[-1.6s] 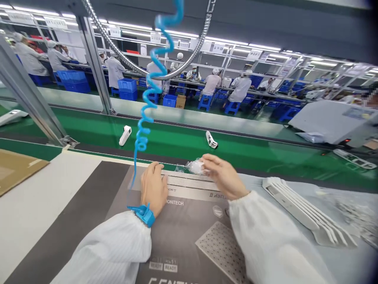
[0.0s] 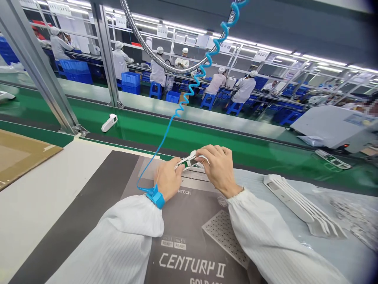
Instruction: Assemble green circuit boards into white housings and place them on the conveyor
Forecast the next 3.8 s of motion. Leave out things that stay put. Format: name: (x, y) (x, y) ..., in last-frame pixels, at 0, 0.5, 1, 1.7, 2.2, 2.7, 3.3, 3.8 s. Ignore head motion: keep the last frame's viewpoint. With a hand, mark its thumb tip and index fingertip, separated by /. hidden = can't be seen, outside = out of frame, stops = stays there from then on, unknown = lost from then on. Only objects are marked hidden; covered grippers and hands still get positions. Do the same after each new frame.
white housing with green circuit board: (189, 161) (184, 162) (172, 155) (169, 152) (178, 158) (186, 162) (202, 164) (216, 185)
white plastic housing cover: hidden hidden hidden (277, 194) (264, 189) (188, 177) (194, 168) (212, 184)
left hand: (182, 165)/(184, 163) (180, 165)/(182, 163) (170, 158)/(172, 161) (171, 153)/(172, 158) (181, 153)/(180, 156) (187, 167)/(184, 161) (198, 170)/(192, 165) (211, 192)/(203, 181)
right hand: (200, 156)/(198, 157) (195, 155)/(192, 156) (203, 160)/(202, 166) (284, 198)/(284, 209) (257, 183)/(261, 187) (194, 168)/(193, 171) (200, 169)/(198, 159) (228, 163)/(213, 171)

